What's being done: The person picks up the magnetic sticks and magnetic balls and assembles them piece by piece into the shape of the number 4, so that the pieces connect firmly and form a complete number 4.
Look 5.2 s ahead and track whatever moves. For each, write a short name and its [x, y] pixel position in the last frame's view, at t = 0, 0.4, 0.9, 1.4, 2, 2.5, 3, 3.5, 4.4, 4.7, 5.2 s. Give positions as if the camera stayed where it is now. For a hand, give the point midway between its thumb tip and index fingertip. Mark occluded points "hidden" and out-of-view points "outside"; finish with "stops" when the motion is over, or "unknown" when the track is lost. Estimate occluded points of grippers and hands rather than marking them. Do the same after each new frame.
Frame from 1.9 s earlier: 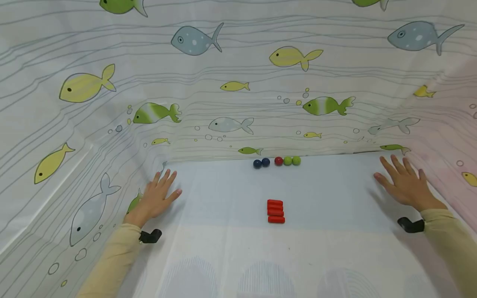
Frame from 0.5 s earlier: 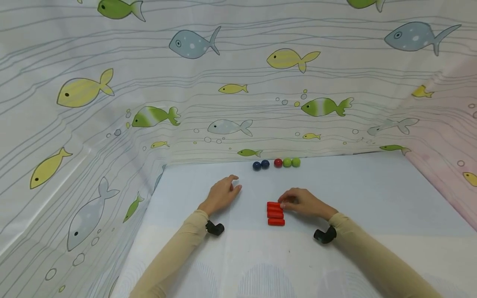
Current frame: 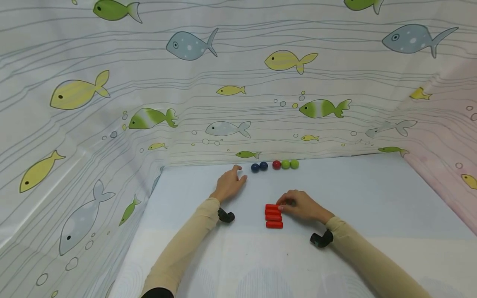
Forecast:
dark blue magnetic ball: [255, 168] [255, 168] [255, 168] [255, 168] [253, 169] [250, 173] [249, 182] [249, 188] [251, 196] stops
red magnetic stick: [273, 207] [273, 207] [273, 207] [273, 206] [273, 205] [272, 201] [270, 197] [269, 194] [264, 195] stops
left hand: [240, 172] [241, 168] [247, 166] [252, 168] [250, 169] [247, 174] [245, 183] [245, 190] [247, 197] stops
right hand: [274, 208] [275, 207] [274, 207] [275, 206] [275, 205] [274, 202] [273, 197] [271, 195] [266, 195] [265, 196] [264, 192]

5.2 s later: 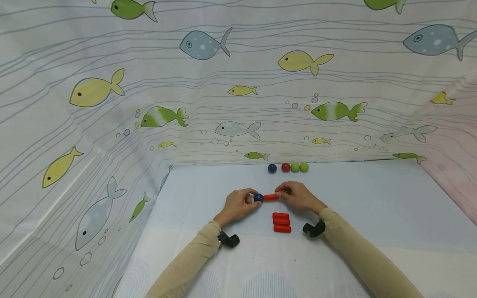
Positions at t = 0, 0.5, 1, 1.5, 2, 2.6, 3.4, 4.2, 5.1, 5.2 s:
dark blue magnetic ball: [259, 198] [258, 198] [258, 198] [258, 198] [258, 198] [258, 198] [258, 197] [258, 197] [257, 187] [257, 186]
dark blue magnetic ball: [272, 168] [272, 168] [272, 168] [271, 169] [271, 172] [278, 181] [286, 193] [283, 196] [275, 201] [274, 202]
left hand: [255, 200] [255, 200] [255, 200] [255, 200] [255, 200] [255, 200] [255, 200] [255, 199] [252, 187] [252, 186]
right hand: [273, 194] [275, 175] [270, 167] [267, 170] [268, 175] [275, 184] [283, 196] [280, 199] [275, 204] [274, 205]

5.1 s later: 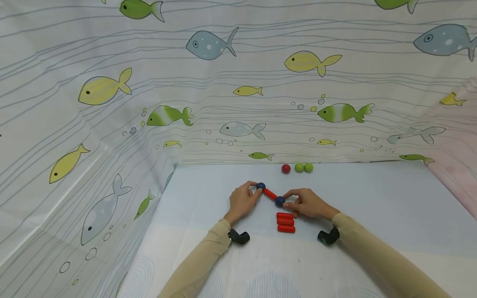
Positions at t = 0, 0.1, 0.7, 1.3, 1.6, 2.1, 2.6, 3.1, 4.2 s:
dark blue magnetic ball: [261, 187] [261, 186] [261, 182] [259, 179] stops
dark blue magnetic ball: [279, 201] [278, 202] [271, 202] [268, 198] stops
red magnetic stick: [270, 194] [270, 194] [265, 192] [263, 188] stops
red magnetic stick: [285, 215] [285, 215] [285, 215] [282, 215] [282, 213] [284, 200] [281, 198] [278, 198] [277, 198]
left hand: [256, 188] [256, 187] [257, 182] [254, 179] [254, 178] [255, 183] [260, 190] stops
right hand: [280, 204] [278, 205] [280, 213] [283, 217] [284, 214] [286, 201] [282, 199] [279, 199] [278, 200]

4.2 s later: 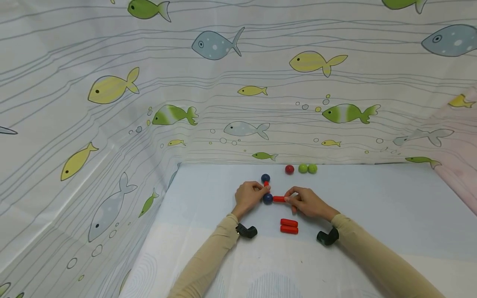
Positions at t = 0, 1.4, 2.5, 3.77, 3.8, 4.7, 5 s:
lime green magnetic ball: [303, 168] [303, 168] [303, 168] [303, 171] [303, 171] [295, 192] [292, 196]
right hand: [282, 201] [281, 200] [305, 169] [299, 171] [299, 171] [292, 195] [288, 199]

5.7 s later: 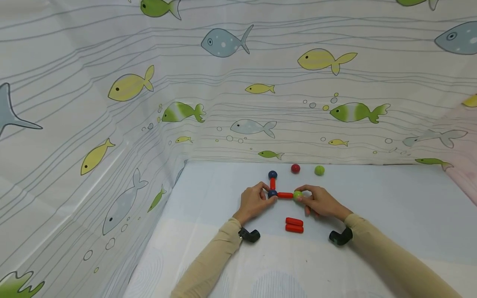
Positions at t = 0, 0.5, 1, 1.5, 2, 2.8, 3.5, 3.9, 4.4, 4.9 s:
red magnetic stick: [294, 221] [294, 221] [294, 221] [294, 221] [294, 222] [299, 208] [302, 181] [297, 181] stops
right hand: [293, 198] [292, 195] [296, 194] [292, 219] [292, 223] [296, 211] [298, 184] [293, 184] [296, 187] [296, 187]

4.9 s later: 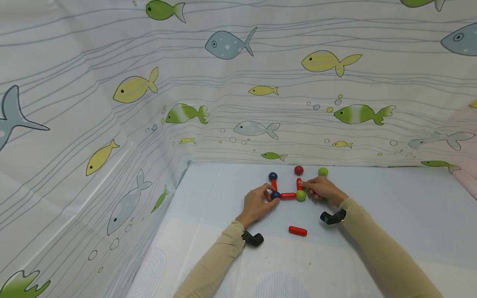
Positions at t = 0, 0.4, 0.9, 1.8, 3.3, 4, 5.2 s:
lime green magnetic ball: [323, 172] [323, 172] [323, 172] [323, 172] [320, 172] [307, 175] [301, 177]
left hand: [273, 196] [273, 196] [274, 195] [297, 198] stops
right hand: [299, 189] [298, 188] [298, 188] [298, 189] [319, 172] [307, 176] [301, 178]

